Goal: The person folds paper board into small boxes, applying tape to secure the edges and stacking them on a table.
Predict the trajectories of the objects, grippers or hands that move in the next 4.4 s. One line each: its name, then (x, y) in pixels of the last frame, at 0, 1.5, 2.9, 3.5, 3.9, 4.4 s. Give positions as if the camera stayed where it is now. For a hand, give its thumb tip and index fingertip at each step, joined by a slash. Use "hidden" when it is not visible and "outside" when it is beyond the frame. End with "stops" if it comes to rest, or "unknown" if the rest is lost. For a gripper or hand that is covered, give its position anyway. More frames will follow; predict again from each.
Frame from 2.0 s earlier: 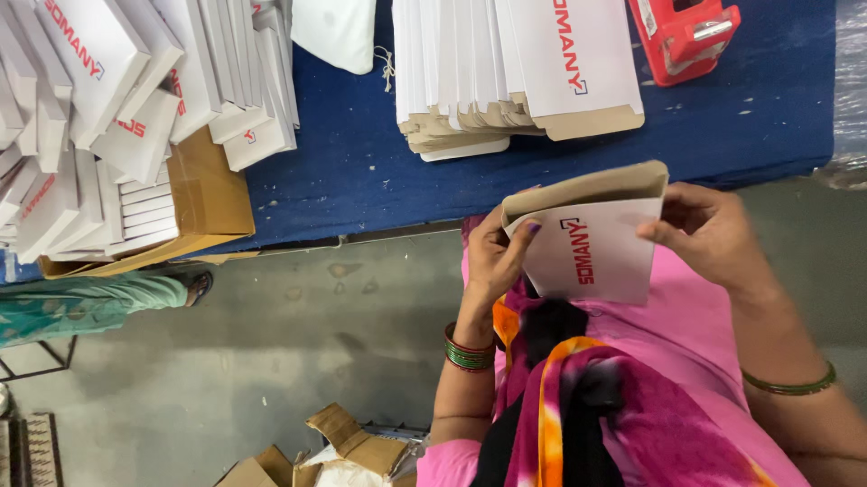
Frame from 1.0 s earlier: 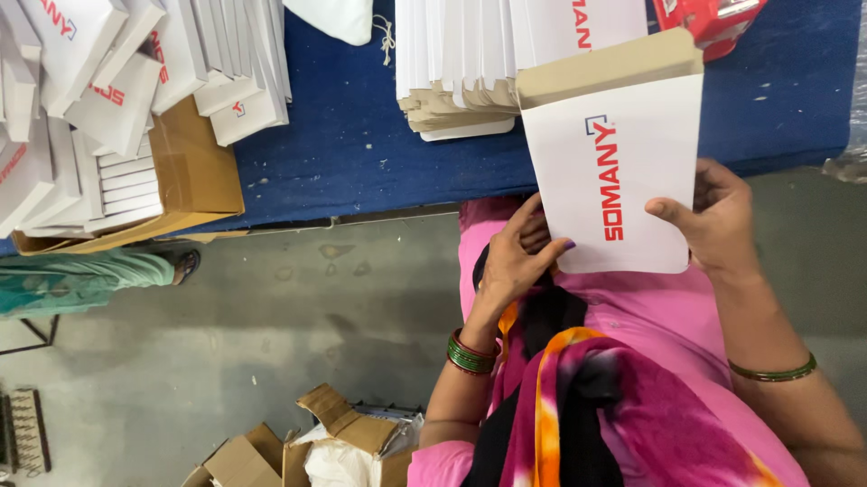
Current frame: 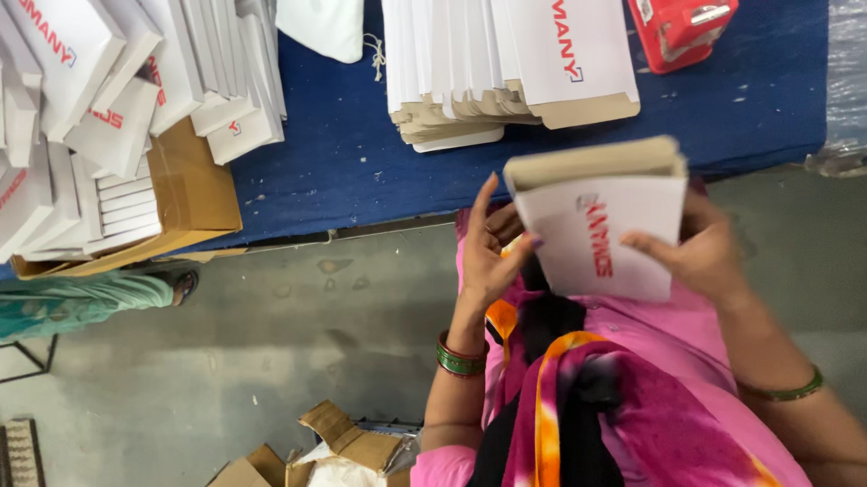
white SOMANY paperboard box: (599, 223) (616, 253) (634, 270) (658, 269) (641, 264) (629, 263)
left hand: (534, 240)/(493, 182) (554, 241)/(563, 232) (577, 264)/(576, 242) (582, 272)/(611, 248) (582, 258)/(595, 235) (572, 264)/(564, 249)
right hand: (626, 235)/(639, 197) (704, 226)/(692, 219) (686, 262)/(694, 233) (735, 251)/(713, 239) (724, 267)/(702, 246) (689, 253)/(699, 240)

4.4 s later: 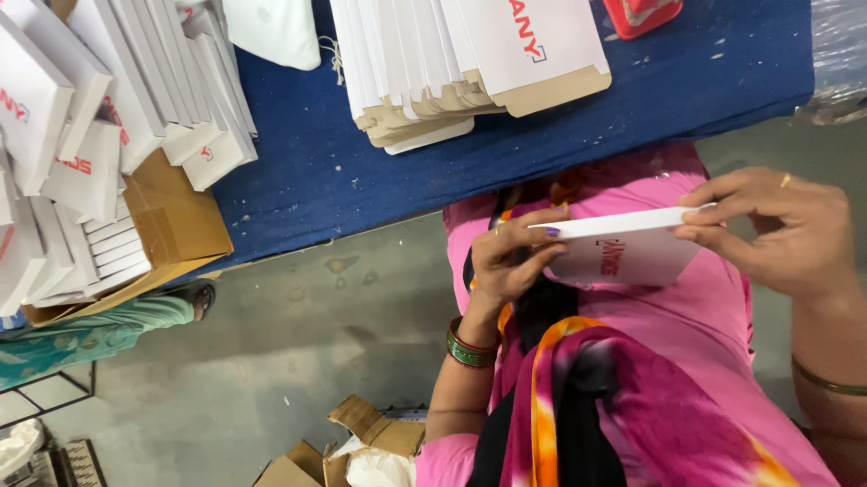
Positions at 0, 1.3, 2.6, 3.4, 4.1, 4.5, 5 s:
white SOMANY paperboard box: (620, 246) (541, 216) (572, 193) (559, 190) (570, 257) hidden hidden
white SOMANY paperboard box: (535, 43) (535, 43) (535, 43) (535, 43) (535, 43) (535, 43) (526, 5)
piece of clear tape: hidden outside (573, 193) (522, 186) hidden hidden hidden
left hand: (562, 252)/(551, 238) (490, 253)/(470, 256) (546, 254)/(544, 260) (516, 245)/(502, 250) (559, 304)/(521, 267) (381, 279)/(356, 264) (441, 257)/(438, 249)
right hand: (682, 230)/(693, 215) outside/(714, 2) (594, 213)/(596, 170) (583, 199)/(653, 113) (613, 259)/(596, 224) outside (559, 156)/(566, 92)

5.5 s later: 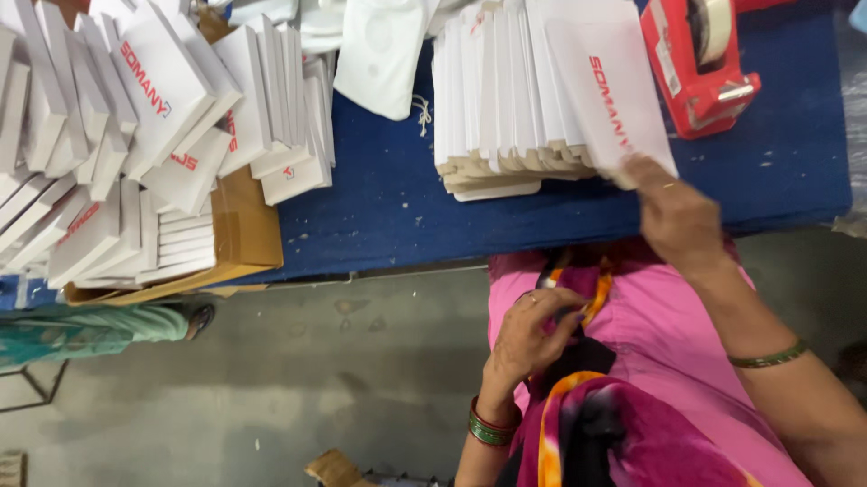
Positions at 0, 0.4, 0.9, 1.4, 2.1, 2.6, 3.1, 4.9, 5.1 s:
white SOMANY paperboard box: (610, 101) (560, 205) (565, 243) (609, 291) (649, 290) (640, 320) (648, 322) (544, 187) (583, 186)
left hand: (573, 312)/(577, 298) (536, 274)/(502, 233) (526, 275)/(496, 232) (526, 315)/(525, 274) (608, 334)/(617, 283) (594, 348)/(678, 270) (613, 356)/(687, 272) (532, 215)/(527, 196) (564, 195)/(553, 173)
right hand: (644, 184)/(629, 161) (663, 232)/(658, 201) (661, 289)/(660, 275) (712, 260)/(697, 233) (659, 342)/(649, 295) (687, 346)/(662, 330) (692, 328)/(682, 322) (831, 103)/(859, 86) (843, 113)/(864, 101)

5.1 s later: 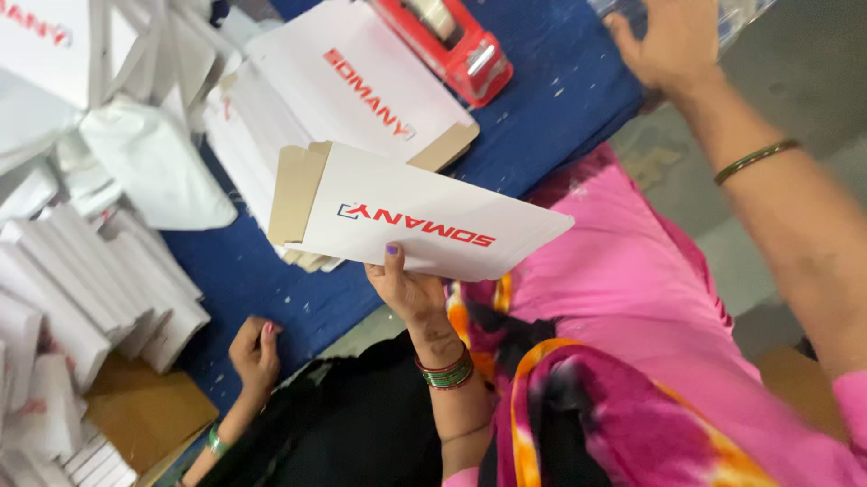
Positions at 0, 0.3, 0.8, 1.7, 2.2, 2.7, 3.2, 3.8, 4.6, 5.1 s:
white SOMANY paperboard box: (413, 216) (448, 172) (416, 176) (476, 181) (482, 129) (494, 109) (466, 112) (487, 131) (674, 63) (686, 30)
left hand: (392, 242)/(378, 219) (423, 199)/(399, 174) (400, 186)/(396, 163) (449, 175)/(438, 149) (465, 132)/(427, 118) (465, 130)/(446, 121) (447, 145)/(430, 143) (458, 155)/(453, 148) (650, 164)/(648, 117) (729, 93)/(609, 67)
right hand: (619, 26)/(632, 6) (603, 44)/(607, 35) (605, 38)/(613, 34) (585, 58)/(583, 28) (597, 81)/(585, 60) (600, 74)/(585, 64) (613, 90)/(605, 82) (612, 100)/(607, 96) (735, 119)/(677, 75) (693, 82)/(697, 54)

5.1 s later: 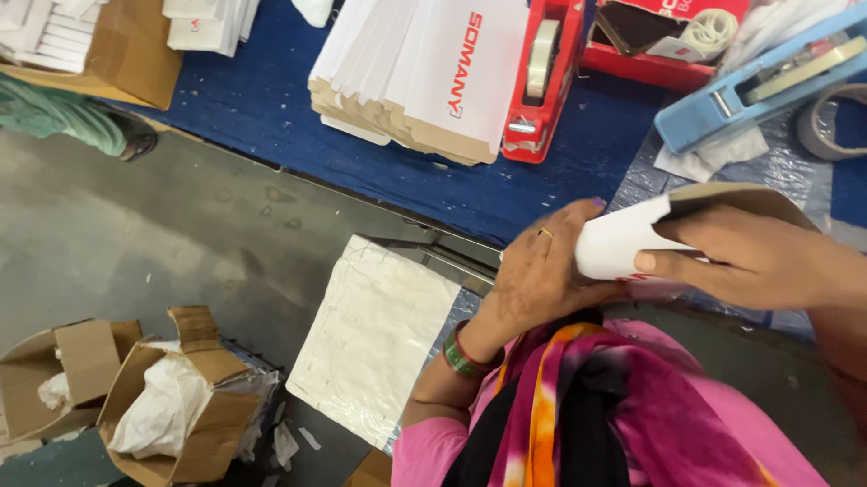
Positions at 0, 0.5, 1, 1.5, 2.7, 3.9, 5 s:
white SOMANY paperboard box: (664, 237) (625, 196) (645, 204) (623, 238) (621, 219) (560, 118) (674, 154)
left hand: (637, 285)/(599, 196) (596, 223)/(575, 190) (608, 211)/(608, 196) (578, 210)/(582, 194) (547, 233)/(554, 209) (507, 176)/(504, 143) (597, 172)/(570, 113)
right hand: (640, 270)/(668, 266) (734, 254)/(752, 198) (672, 246)/(685, 210) (657, 255)/(674, 221) (631, 265)/(644, 236) (610, 178)/(628, 130) (714, 177)/(761, 139)

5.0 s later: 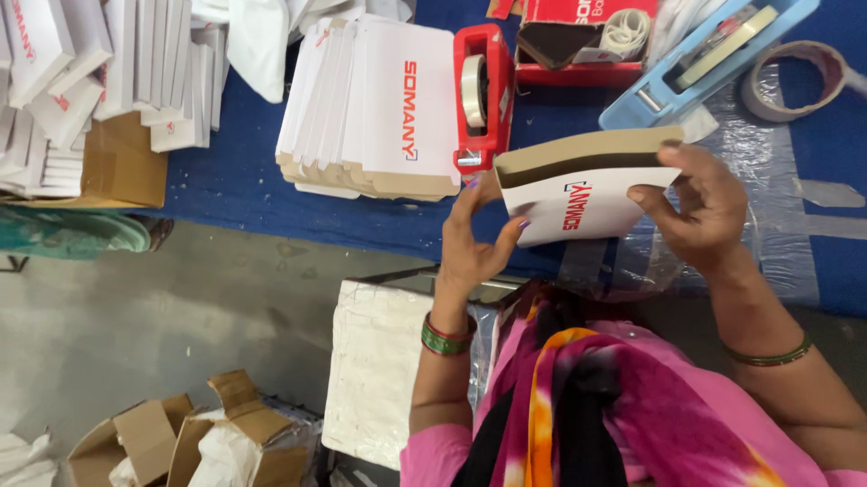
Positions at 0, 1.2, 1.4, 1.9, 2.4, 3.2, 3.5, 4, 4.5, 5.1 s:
white SOMANY paperboard box: (585, 189) (559, 184) (562, 191) (565, 199) (576, 195) (585, 197) (583, 199) (580, 209) (583, 213) (670, 201)
left hand: (524, 219)/(478, 179) (498, 196)/(491, 187) (490, 194)/(508, 176) (510, 190)/(512, 179) (505, 200)/(517, 189) (515, 219)/(526, 204) (513, 212)/(537, 204) (535, 233)/(525, 211) (536, 230)/(527, 217) (614, 206)/(607, 182)
right hand: (633, 197)/(659, 159) (627, 174)/(628, 158) (620, 171)/(618, 162) (620, 182)/(600, 172) (629, 207)/(617, 174) (648, 191)/(647, 175) (641, 193)/(628, 193) (624, 211)/(633, 187) (617, 226)/(617, 186) (672, 228)/(672, 171)

